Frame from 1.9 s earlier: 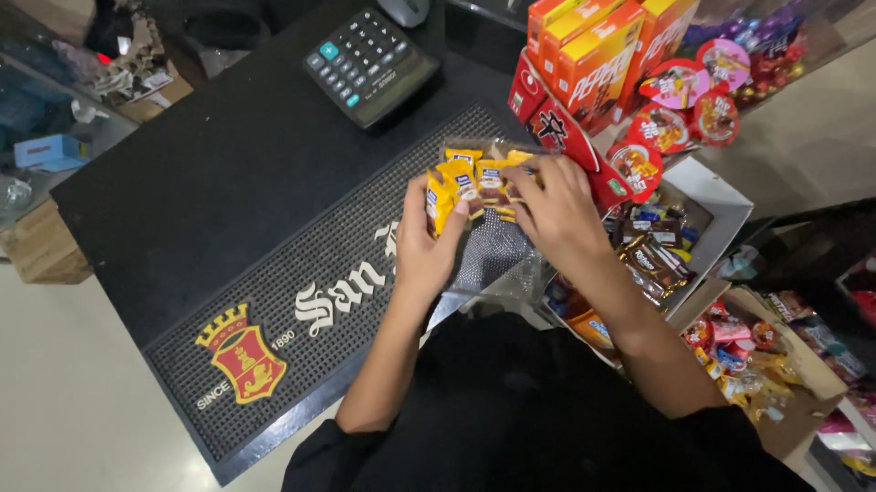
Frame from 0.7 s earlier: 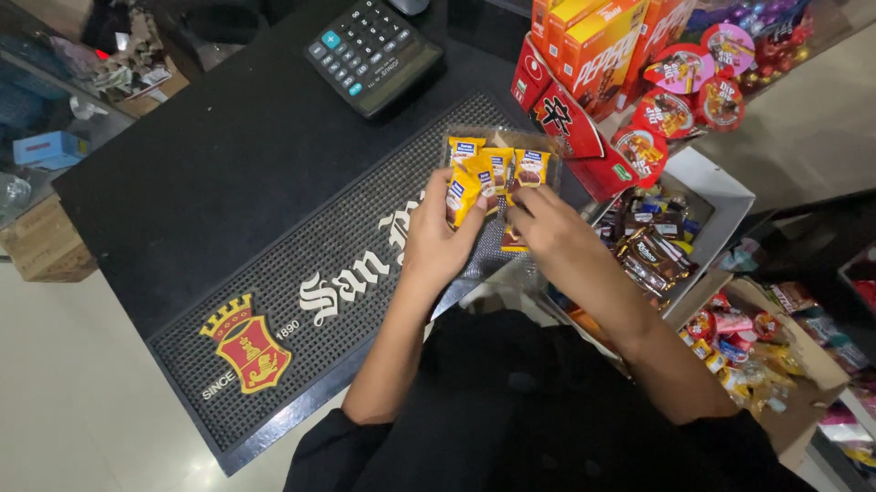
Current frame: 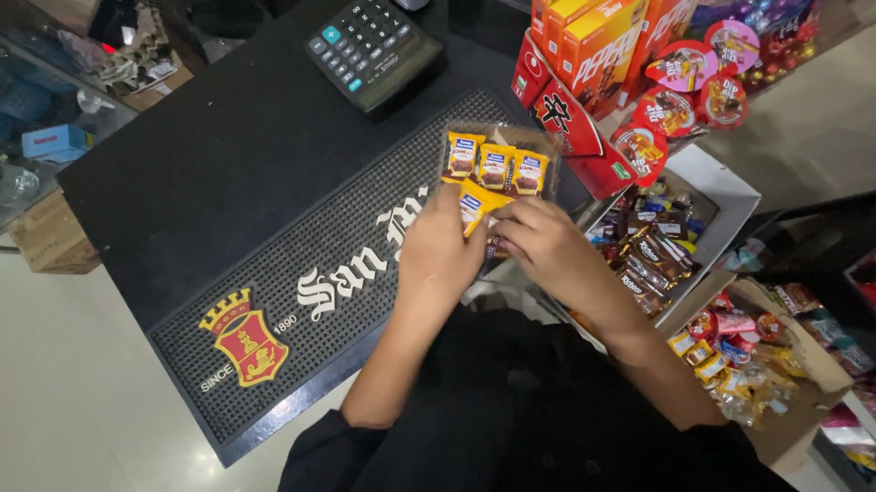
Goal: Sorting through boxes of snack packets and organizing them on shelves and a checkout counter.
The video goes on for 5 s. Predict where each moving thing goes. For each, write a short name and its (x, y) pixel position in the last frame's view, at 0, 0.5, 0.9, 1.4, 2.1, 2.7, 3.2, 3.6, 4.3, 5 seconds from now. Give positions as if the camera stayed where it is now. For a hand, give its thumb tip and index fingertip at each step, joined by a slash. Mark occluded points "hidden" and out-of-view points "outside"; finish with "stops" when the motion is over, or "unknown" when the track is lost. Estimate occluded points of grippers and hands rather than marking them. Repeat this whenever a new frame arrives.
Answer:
yellow snack packet: (472, 208) (455, 202) (459, 204) (451, 215) (460, 206) stops
bunch of yellow snack packets: hidden hidden hidden hidden hidden hidden hidden (688, 356) (671, 350) (671, 314)
yellow snack packet: hidden hidden hidden hidden hidden hidden hidden hidden (720, 374) (765, 381)
left hand: (482, 220)/(457, 193) (463, 225)/(432, 186) (469, 224)/(442, 203) (430, 247)/(432, 220) (519, 241)/(515, 219) (704, 363)/(718, 350) (689, 354)/(709, 350) (678, 356)/(686, 351) (669, 353)/(666, 340) (667, 327)/(677, 294)
right hand: (502, 249)/(490, 228) (487, 243)/(479, 224) (486, 244)/(486, 220) (446, 240)/(440, 216) (577, 231)/(575, 219) (716, 386)/(720, 379) (718, 402)/(730, 401) (712, 361)/(731, 344) (694, 370)/(724, 365) (738, 369)/(763, 378)

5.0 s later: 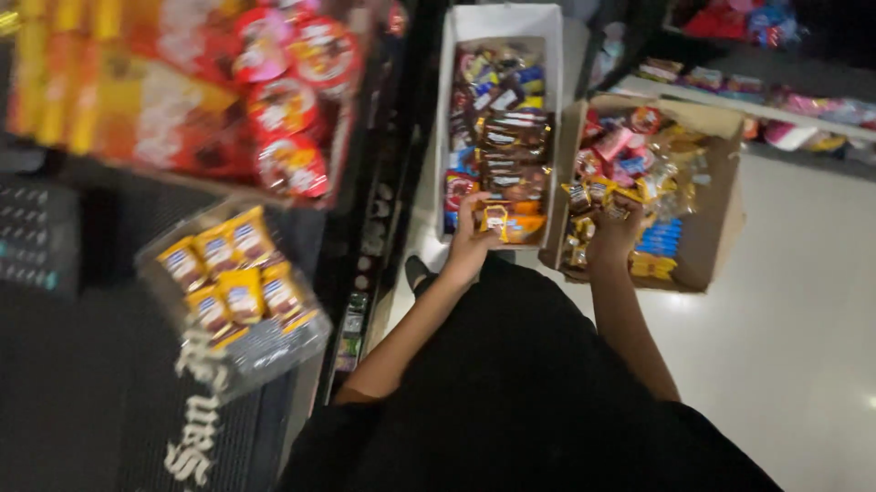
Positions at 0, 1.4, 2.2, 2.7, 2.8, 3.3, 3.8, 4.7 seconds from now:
bunch of yellow snack packets: (495, 219) (237, 377) (211, 392) (151, 402) (158, 394) (157, 382) (130, 388) (149, 377)
yellow snack packet: (623, 202) (188, 292) (181, 305) (175, 293) (179, 292) (184, 309) (190, 303) (176, 315)
left hand: (500, 232)/(489, 197) (266, 399)/(228, 364) (236, 404)/(189, 372) (177, 389)/(154, 368) (184, 382)/(161, 360) (175, 368)/(157, 355) (142, 377)/(134, 360) (160, 368)/(149, 345)
right hand: (597, 208)/(621, 201) (234, 305)/(167, 291) (206, 311)/(156, 299) (205, 291)/(180, 303) (208, 282)/(187, 294) (193, 298)/(174, 296) (204, 299)/(187, 291) (184, 324)/(152, 304)

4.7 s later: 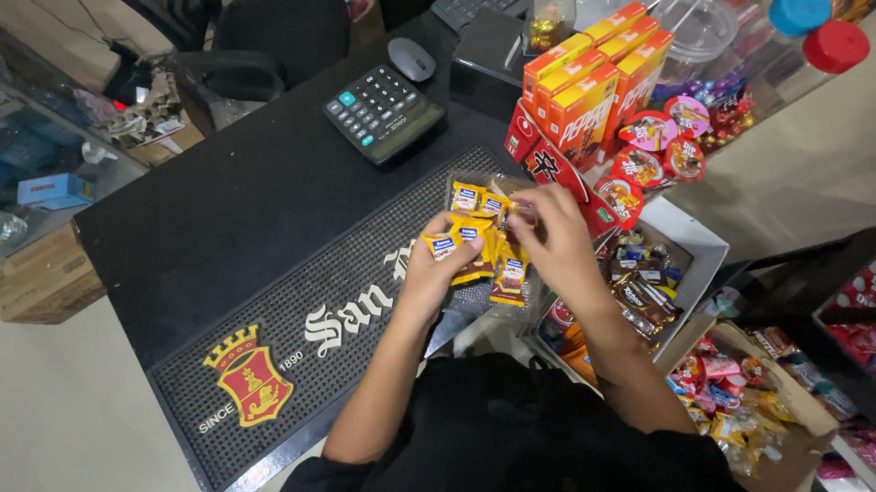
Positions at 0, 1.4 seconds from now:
bunch of yellow snack packets: (454, 239) (497, 279)
yellow snack packet: (517, 217) (493, 215)
left hand: (478, 239)/(474, 221) (497, 297)/(488, 245)
right hand: (512, 227)/(514, 199) (490, 236)/(480, 208)

